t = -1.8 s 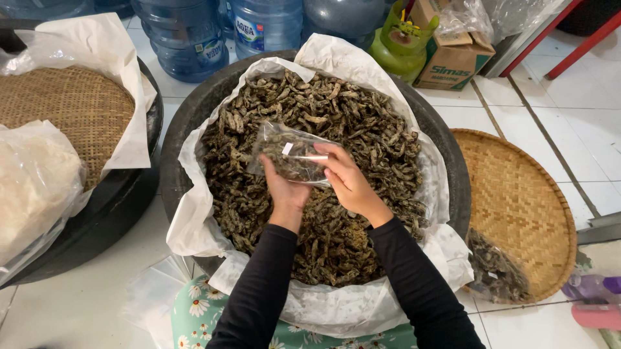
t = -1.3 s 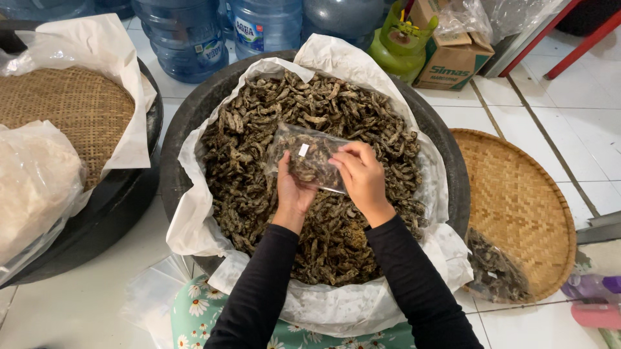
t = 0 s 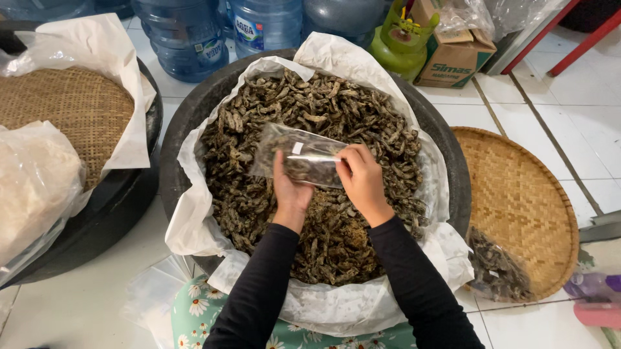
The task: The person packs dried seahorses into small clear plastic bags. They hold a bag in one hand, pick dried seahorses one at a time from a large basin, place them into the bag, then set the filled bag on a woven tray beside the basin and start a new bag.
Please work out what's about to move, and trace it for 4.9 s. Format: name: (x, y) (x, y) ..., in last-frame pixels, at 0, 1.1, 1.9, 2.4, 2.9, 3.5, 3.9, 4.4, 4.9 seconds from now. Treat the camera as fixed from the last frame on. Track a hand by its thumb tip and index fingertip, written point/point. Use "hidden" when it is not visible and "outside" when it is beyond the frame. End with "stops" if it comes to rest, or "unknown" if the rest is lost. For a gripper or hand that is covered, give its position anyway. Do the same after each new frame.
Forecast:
clear plastic bag of dried seahorses: (299, 156) (515, 266) (533, 304) stops
clear plastic bag of dried seahorses: hidden hidden hidden hidden hidden hidden (78, 310) (294, 114) (290, 133)
round woven bamboo tray: (506, 213) (506, 213) (506, 213) (506, 213) (507, 233) (512, 237) stops
left hand: (280, 154)/(294, 148) (359, 197)/(356, 173) (129, 305)/(116, 312) (183, 282)/(127, 263) (143, 290)/(122, 279) (162, 299)/(150, 288) (34, 326)/(50, 320) (280, 112)/(304, 117) (307, 140)/(301, 139)
right hand: (340, 160)/(342, 157) (503, 255)/(521, 239) (432, 257)/(441, 239) (446, 271)/(453, 267) (481, 304)/(490, 296) (463, 189)/(466, 187) (353, 138)/(355, 137) (354, 144)/(354, 142) (320, 166)/(313, 145)

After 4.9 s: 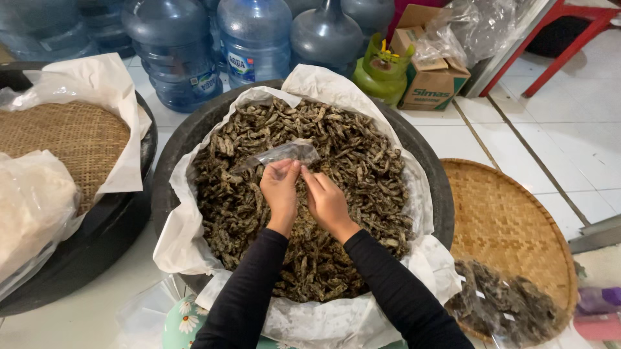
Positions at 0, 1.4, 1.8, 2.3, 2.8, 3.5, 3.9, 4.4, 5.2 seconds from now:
clear plastic bag of dried seahorses: (279, 155) (285, 177) (292, 171) (298, 176) (295, 176) (305, 182) (305, 180) (301, 167) (291, 167)
handful of dried seahorses: hidden hidden hidden (372, 189) (370, 163) (344, 178) (332, 180) (320, 166) hidden
left hand: (296, 162)/(290, 161) (263, 155)/(259, 147) (246, 166)/(260, 170) (254, 164)/(260, 173) (254, 168)/(262, 183) (263, 170)/(264, 187) (262, 169)/(279, 178) (249, 176)/(284, 161) (238, 177)/(266, 165)
right hand: (308, 185)/(301, 165) (297, 209)/(284, 191) (352, 210)/(378, 174) (364, 202)/(374, 175) (375, 161)/(375, 149) (349, 174)/(349, 168) (345, 173)/(336, 162) (397, 144)/(392, 139) (376, 160)/(394, 133)

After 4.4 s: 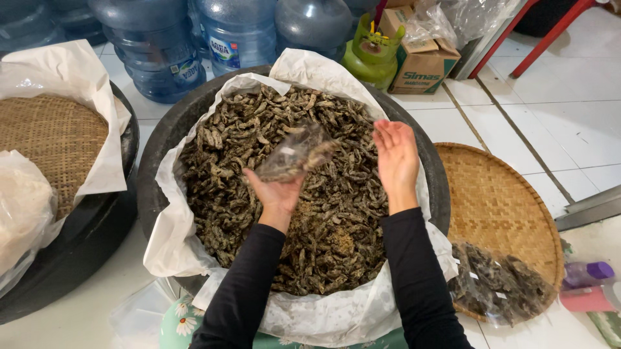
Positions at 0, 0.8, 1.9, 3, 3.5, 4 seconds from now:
clear plastic bag of dried seahorses: (293, 157) (282, 158) (288, 166) (281, 160) (285, 158) (291, 162)
handful of dried seahorses: hidden (369, 134) (314, 168) hidden hidden hidden
left hand: (240, 168)/(275, 152) (228, 170)/(257, 156) (247, 163)/(261, 154) (236, 169)/(249, 155) (238, 166)/(252, 154) (245, 165)/(260, 155)
right hand: (392, 131)/(386, 125) (370, 147)/(387, 120) (320, 173)/(322, 160) (371, 133)/(366, 125) (333, 157)/(357, 124) (367, 164)/(361, 152)

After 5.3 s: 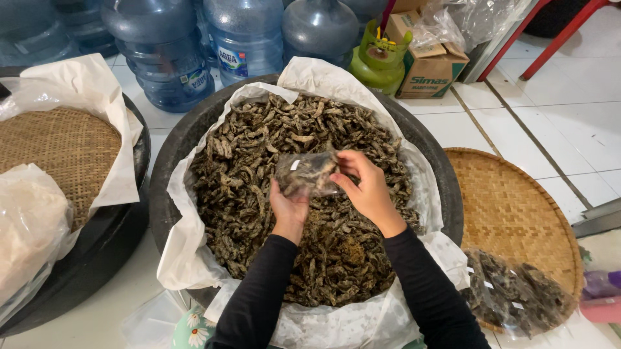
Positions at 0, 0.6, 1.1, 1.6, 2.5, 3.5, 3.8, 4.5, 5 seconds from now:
clear plastic bag of dried seahorses: (308, 174) (292, 167) (264, 166) (293, 172) (408, 163) (509, 287) (527, 290) stops
handful of dried seahorses: hidden hidden hidden hidden hidden hidden hidden (387, 161) (351, 163)
left hand: (273, 180)/(288, 172) (255, 177)/(272, 168) (221, 175)/(235, 162) (255, 162)/(269, 155) (360, 220)/(360, 199) (150, 314)/(91, 303) (187, 317)/(142, 267) (129, 313)/(106, 299) (107, 319)/(100, 323)
right hand: (329, 177)/(337, 154) (329, 184)/(325, 177) (344, 185)/(345, 181) (319, 202)/(315, 196) (410, 204)/(427, 171) (517, 253)/(533, 243) (418, 173)/(424, 154) (377, 173)/(383, 143) (349, 180)/(347, 167)

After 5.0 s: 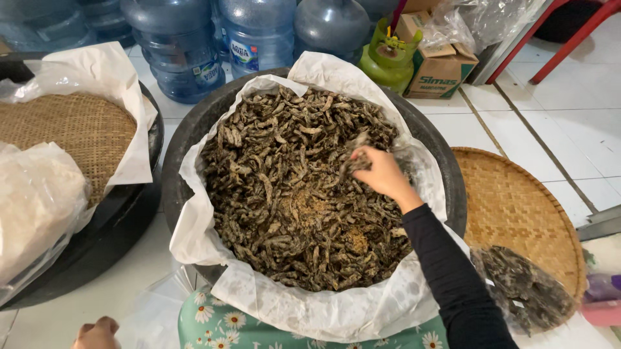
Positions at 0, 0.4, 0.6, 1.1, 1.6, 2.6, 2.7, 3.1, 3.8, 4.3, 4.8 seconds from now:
clear plastic bag of dried seahorses: hidden (148, 322) (149, 316) (203, 324) (300, 123) (367, 141) (382, 147) (316, 170) (302, 160) (310, 157) (308, 161)
handful of dried seahorses: (357, 157) (341, 188) hidden hidden hidden hidden hidden hidden hidden hidden hidden
handful of dried seahorses: hidden hidden hidden hidden hidden hidden hidden hidden (328, 194) (390, 135) (350, 155)
left hand: (115, 299)/(108, 303) (119, 305)/(109, 314) (113, 308)/(105, 309) (111, 297)/(99, 301) (281, 140)/(276, 147) (352, 188)/(358, 161) (364, 196)/(371, 170) (304, 158)/(290, 133) (252, 156)/(269, 160) (255, 159)/(275, 163) (253, 167)/(286, 157)
right hand: (355, 174)/(353, 162) (342, 202)/(332, 187) (341, 193)/(338, 180) (345, 173)/(344, 164) (346, 162)/(347, 150) (363, 153)/(373, 122) (374, 147)/(390, 117) (309, 197)/(302, 167) (327, 210)/(320, 180) (373, 150)/(409, 128) (355, 174)/(352, 165)

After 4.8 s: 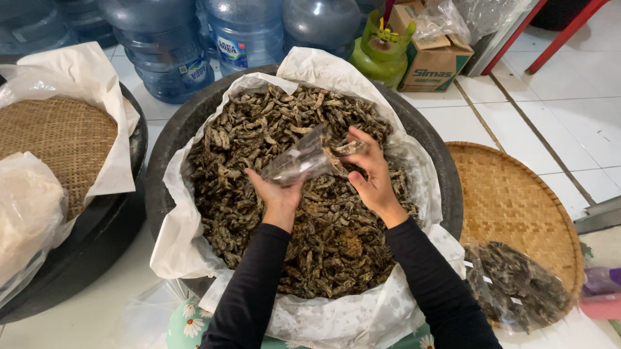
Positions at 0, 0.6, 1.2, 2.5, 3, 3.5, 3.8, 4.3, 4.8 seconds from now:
clear plastic bag of dried seahorses: (301, 160) (308, 168) (295, 159) (271, 155) (313, 166) (283, 157) (284, 159) (286, 159) (299, 163)
handful of dried seahorses: (343, 155) (339, 174) hidden hidden hidden hidden hidden hidden hidden
handful of dried seahorses: hidden hidden hidden hidden hidden hidden hidden (365, 149) (326, 158)
left hand: (244, 168)/(278, 157) (249, 163)/(276, 146) (249, 156)/(261, 146) (233, 158)/(243, 145) (288, 157)/(301, 157) (246, 164)/(258, 153) (247, 160)/(261, 150) (248, 159)/(263, 147) (267, 161)/(280, 154)
right hand: (348, 175)/(345, 166) (344, 170)/(345, 169) (324, 188)/(325, 180) (356, 161)/(355, 153) (332, 172)/(335, 161) (365, 152)/(363, 140) (333, 165)/(360, 136) (360, 153)/(364, 143) (334, 163)/(340, 160)

